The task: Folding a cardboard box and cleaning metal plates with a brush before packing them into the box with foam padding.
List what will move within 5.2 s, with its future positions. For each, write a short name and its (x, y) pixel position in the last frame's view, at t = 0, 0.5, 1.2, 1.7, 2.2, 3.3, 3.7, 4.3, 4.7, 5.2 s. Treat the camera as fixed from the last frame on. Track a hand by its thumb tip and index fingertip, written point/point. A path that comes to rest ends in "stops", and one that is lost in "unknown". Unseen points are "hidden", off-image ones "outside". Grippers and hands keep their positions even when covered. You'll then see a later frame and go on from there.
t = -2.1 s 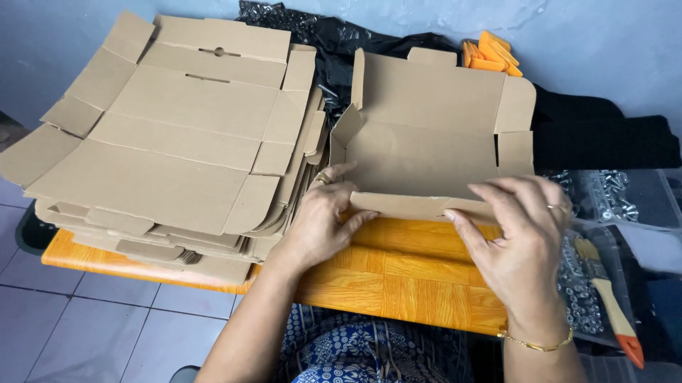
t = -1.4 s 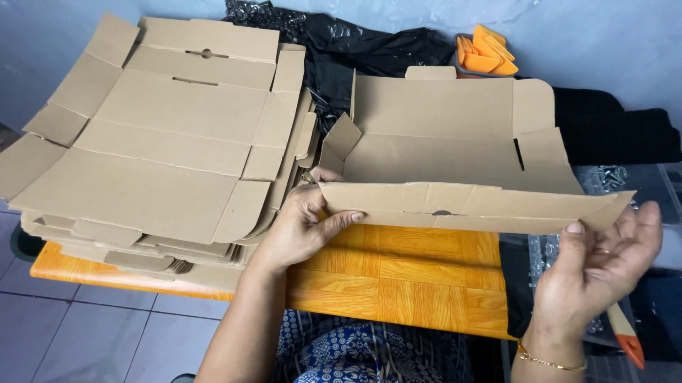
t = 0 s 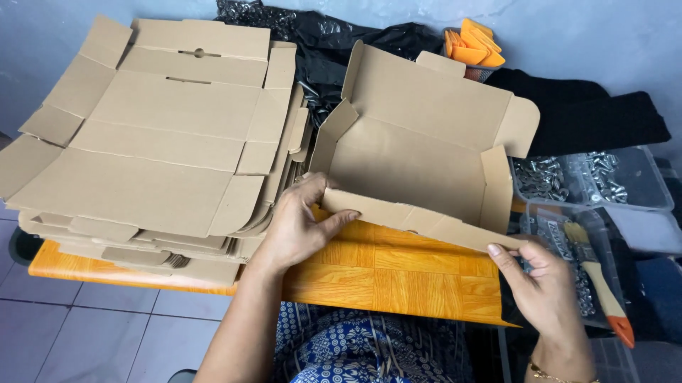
brown cardboard box: (424, 154) (420, 157) (421, 158) (419, 155) (421, 148) (421, 189) (422, 190) stops
left hand: (357, 214)/(338, 206) (360, 221)/(357, 208) (393, 227)/(375, 212) (406, 221)/(391, 211) (404, 216)/(386, 219) (379, 266)/(362, 271) (419, 249)/(367, 264) (397, 237)/(371, 234) (397, 238)/(375, 239) (394, 233)/(378, 238)
right hand: (493, 253)/(490, 247) (486, 247)/(504, 214) (478, 238)/(478, 213) (447, 240)/(465, 203) (438, 240)/(436, 223) (441, 277)/(446, 281) (439, 279)/(444, 276) (447, 278)/(447, 261) (469, 241)/(467, 225) (502, 204)/(489, 190)

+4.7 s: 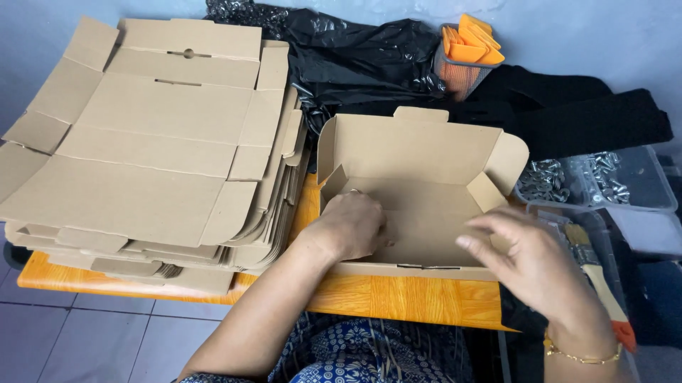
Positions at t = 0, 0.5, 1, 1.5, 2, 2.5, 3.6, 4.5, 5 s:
wooden-handled paintbrush: (595, 277) (595, 277) (595, 277) (595, 277) (595, 277) (595, 277) (597, 283) (641, 251) (437, 229)
left hand: (393, 241)/(371, 243) (390, 236)/(374, 241) (381, 177)/(373, 181) (337, 187)/(342, 180) (367, 217)/(358, 207) (340, 213)/(358, 219) (354, 195)/(353, 193) (359, 200)/(356, 190) (329, 204)/(356, 186)
right hand: (466, 245)/(465, 229) (500, 205)/(487, 190) (494, 211)/(473, 198) (502, 216)/(461, 198) (495, 219)/(466, 203) (488, 218)/(482, 191) (581, 254)/(600, 238) (654, 290)/(651, 259) (460, 230)/(451, 237)

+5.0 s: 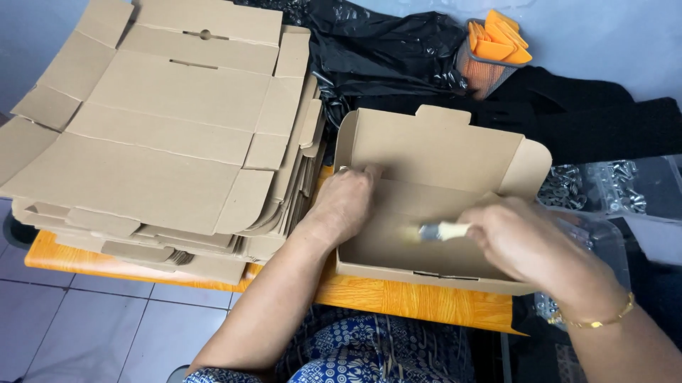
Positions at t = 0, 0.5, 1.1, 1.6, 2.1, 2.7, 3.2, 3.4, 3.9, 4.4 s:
wooden-handled paintbrush: (453, 231) (440, 177) (531, 164) (534, 174) (481, 205) (424, 227) (409, 222) (469, 179) (469, 174) (625, 201)
left hand: (342, 199)/(370, 183) (367, 191)/(371, 189) (350, 204)/(374, 186) (364, 208)/(377, 184) (353, 203)/(380, 179) (348, 202)/(385, 175) (368, 191)/(379, 177) (371, 186)/(377, 164) (347, 189)/(360, 171) (371, 181)/(367, 165)
right hand: (476, 233)/(466, 240) (459, 182)/(449, 184) (548, 179)/(545, 179) (571, 192)/(562, 195) (513, 219)/(501, 206) (463, 231)/(442, 235) (428, 226)/(419, 230) (483, 182)/(474, 192) (509, 179)/(474, 178) (649, 231)/(647, 213)

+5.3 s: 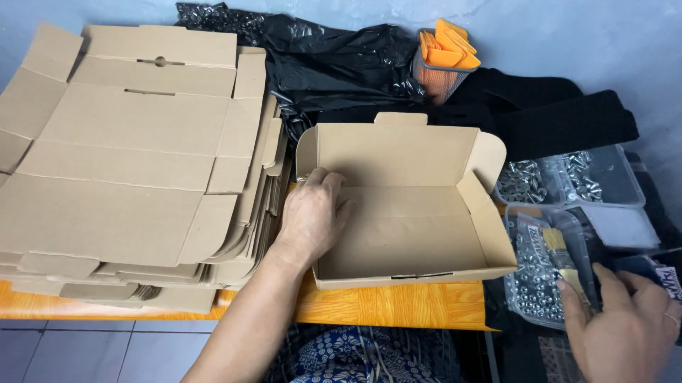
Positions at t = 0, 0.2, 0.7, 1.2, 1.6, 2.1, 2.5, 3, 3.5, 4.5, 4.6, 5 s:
brown cardboard box: (403, 202) (403, 201) (401, 200) (401, 199) (411, 214) (409, 216) (405, 206) (400, 207) stops
left hand: (347, 203)/(340, 187) (348, 204)/(341, 186) (346, 200)/(338, 163) (343, 201)/(333, 206) (342, 201)/(334, 206) (342, 201)/(335, 220) (342, 201)/(353, 196) (342, 218)/(338, 216) (334, 222)/(341, 224) (343, 177)/(338, 166) (330, 170)/(309, 122) (322, 177)/(297, 133)
right hand: (564, 288)/(603, 267) (503, 323)/(516, 296) (523, 312)/(534, 292) (480, 205)/(480, 183) (469, 236)/(465, 240) (490, 239)/(460, 216) (491, 228)/(458, 214) (460, 232)/(449, 217) (460, 233)/(451, 211) (473, 173)/(468, 151) (469, 150)/(462, 133) (436, 122)/(433, 120)

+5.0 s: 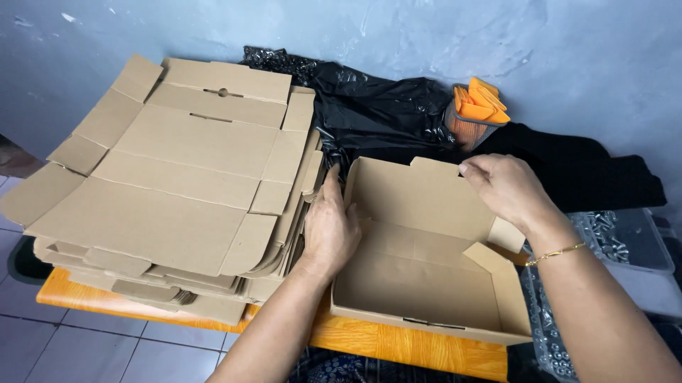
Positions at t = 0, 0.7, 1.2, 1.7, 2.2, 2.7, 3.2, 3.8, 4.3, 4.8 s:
brown cardboard box: (424, 248) (431, 263) (434, 268) (434, 271) (432, 272) (436, 268) (426, 214) (428, 209) (443, 189) (450, 188)
black slotted metal plate: (426, 153) (426, 153) (422, 164) (420, 164) (419, 164) (446, 152) (507, 75) (604, 179) (608, 292) (549, 341)
left hand: (353, 208)/(335, 167) (355, 227)/(342, 207) (357, 234)/(346, 211) (359, 237)/(348, 214) (360, 238)/(347, 213) (358, 230)/(348, 209) (339, 197)/(331, 172) (407, 247)/(381, 201) (382, 253)/(391, 247) (417, 274)/(415, 248)
right hand: (464, 169)/(461, 167) (443, 170)/(437, 163) (438, 178)/(432, 154) (437, 187)/(428, 150) (436, 190)/(432, 143) (439, 187)/(446, 127) (469, 120)/(542, 59) (627, 149)/(648, 128) (626, 297)/outside (574, 345)/(603, 299)

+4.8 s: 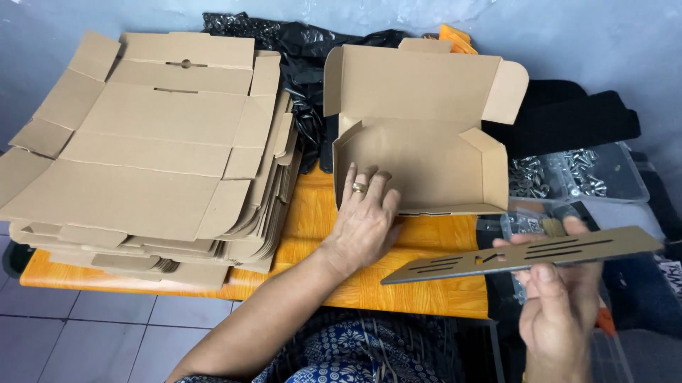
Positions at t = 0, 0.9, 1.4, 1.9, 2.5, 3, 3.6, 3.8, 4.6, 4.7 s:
wooden-handled paintbrush: (556, 230) (566, 254) (569, 260) (609, 265) (485, 280) (463, 267) (437, 257) (413, 259) (393, 243) (431, 248)
black slotted metal plate: (506, 256) (478, 225) (432, 245) (424, 250) (414, 253) (401, 243) (399, 238) (399, 237) (397, 232) (395, 231)
left hand: (396, 226)/(391, 200) (390, 234)/(392, 229) (375, 246)/(363, 248) (371, 249)/(381, 218) (374, 260)/(377, 224) (366, 279)/(375, 221) (373, 271)/(383, 212) (371, 270)/(378, 214) (369, 265)/(376, 215) (368, 264)/(374, 214)
right hand: (542, 269)/(570, 223) (563, 260)/(606, 224) (576, 279)/(601, 266) (616, 290)/(624, 275) (503, 306)/(505, 280) (495, 301)/(498, 270) (490, 291)/(487, 269) (466, 292)/(461, 272) (432, 274)/(425, 247) (470, 278)/(463, 263)

